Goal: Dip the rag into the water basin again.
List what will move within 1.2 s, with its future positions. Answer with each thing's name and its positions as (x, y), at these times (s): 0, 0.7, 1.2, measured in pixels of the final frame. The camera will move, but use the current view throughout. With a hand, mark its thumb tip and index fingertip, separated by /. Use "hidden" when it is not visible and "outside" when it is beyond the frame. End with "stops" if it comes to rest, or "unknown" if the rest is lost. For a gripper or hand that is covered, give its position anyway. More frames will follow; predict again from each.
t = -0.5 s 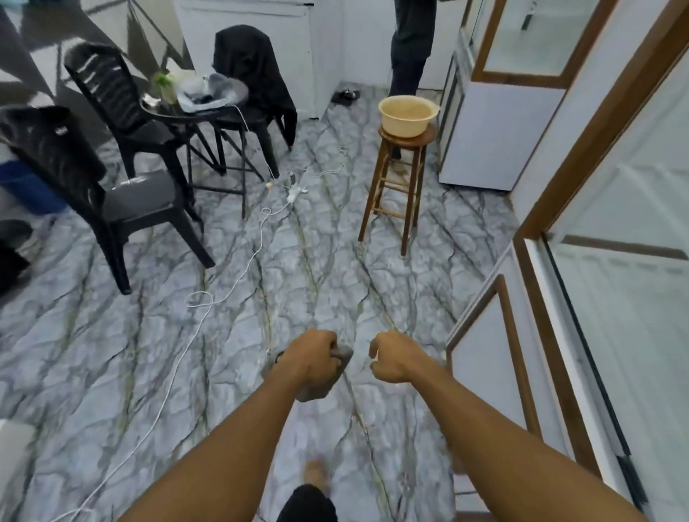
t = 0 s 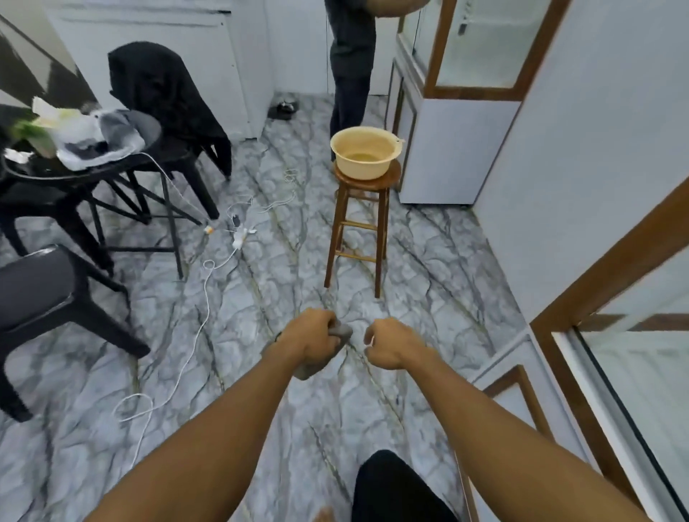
gray cloth rag: (321, 354) (347, 182) (358, 148)
left hand: (335, 335)/(328, 335) (354, 172)/(349, 172) (348, 144)/(353, 139)
right hand: (370, 352)/(373, 349) (359, 170)/(360, 177) (366, 146)/(367, 139)

